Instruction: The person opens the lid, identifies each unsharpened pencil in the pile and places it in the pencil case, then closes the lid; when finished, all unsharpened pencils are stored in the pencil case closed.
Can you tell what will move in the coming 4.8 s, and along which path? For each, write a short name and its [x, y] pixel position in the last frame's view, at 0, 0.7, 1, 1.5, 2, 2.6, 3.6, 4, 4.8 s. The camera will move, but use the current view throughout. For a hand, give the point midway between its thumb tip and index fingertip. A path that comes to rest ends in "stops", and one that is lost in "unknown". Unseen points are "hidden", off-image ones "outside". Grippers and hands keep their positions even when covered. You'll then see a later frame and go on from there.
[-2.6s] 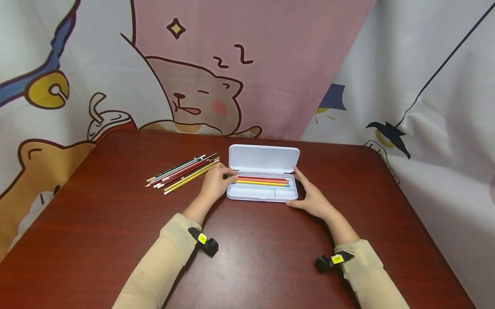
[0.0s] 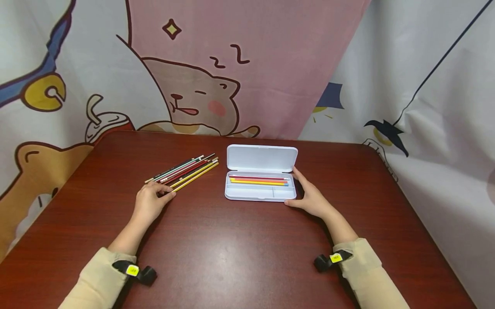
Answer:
plain yellow pencil: [193, 179] [195, 172] [198, 174] [219, 179] [232, 177] [250, 178] [257, 182] stops
left hand: [177, 193] [176, 188] [179, 186] [197, 184] [213, 180] [230, 179] [243, 180] [243, 179] [224, 181]

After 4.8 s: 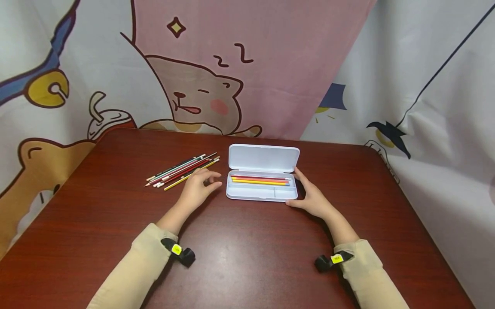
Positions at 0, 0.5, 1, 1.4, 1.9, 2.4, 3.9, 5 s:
yellow pencil with white eraser: [192, 174] [192, 174] [192, 174] [192, 174] [193, 177] [195, 178] [225, 175] [253, 176]
left hand: [226, 180] [208, 182] [182, 186] [176, 190] [174, 192] [172, 191] [203, 182] [233, 178]

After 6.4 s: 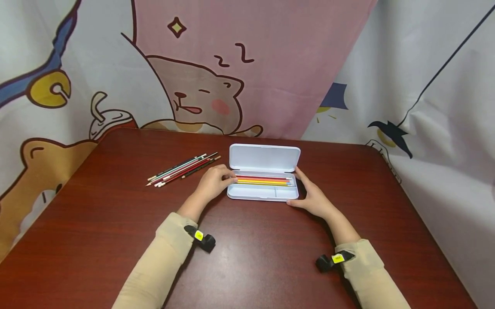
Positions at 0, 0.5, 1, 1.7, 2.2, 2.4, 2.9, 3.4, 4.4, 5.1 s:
black and white pencil: [186, 169] [186, 169] [186, 169] [186, 169] [186, 169] [186, 169] [187, 169] [186, 168] [188, 162] [197, 151]
left hand: [242, 179] [231, 183] [217, 187] [183, 186] [162, 181] [162, 179] [167, 178] [171, 179] [165, 171] [171, 163]

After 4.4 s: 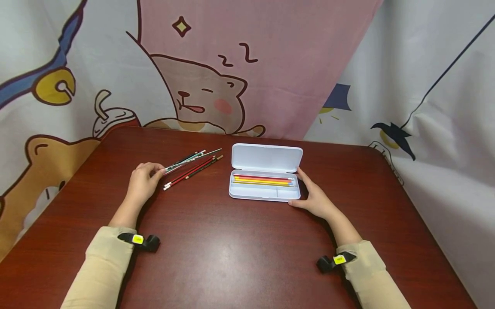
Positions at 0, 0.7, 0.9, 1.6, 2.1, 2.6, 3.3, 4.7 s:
black and white pencil: [191, 160] [200, 150] [212, 152] [245, 164] [263, 169] [266, 177] [265, 182] [265, 184]
left hand: [168, 170] [173, 162] [183, 162] [215, 169] [235, 170] [242, 175] [243, 178] [244, 169]

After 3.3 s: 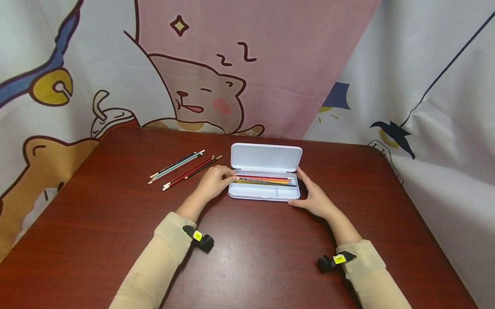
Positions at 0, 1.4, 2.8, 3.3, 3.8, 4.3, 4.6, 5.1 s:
white hinged pencil case: [265, 173] [265, 173] [265, 173] [266, 178] [265, 182] stops
left hand: [242, 178] [243, 169] [243, 152] [245, 164] [244, 176] [250, 194] unknown

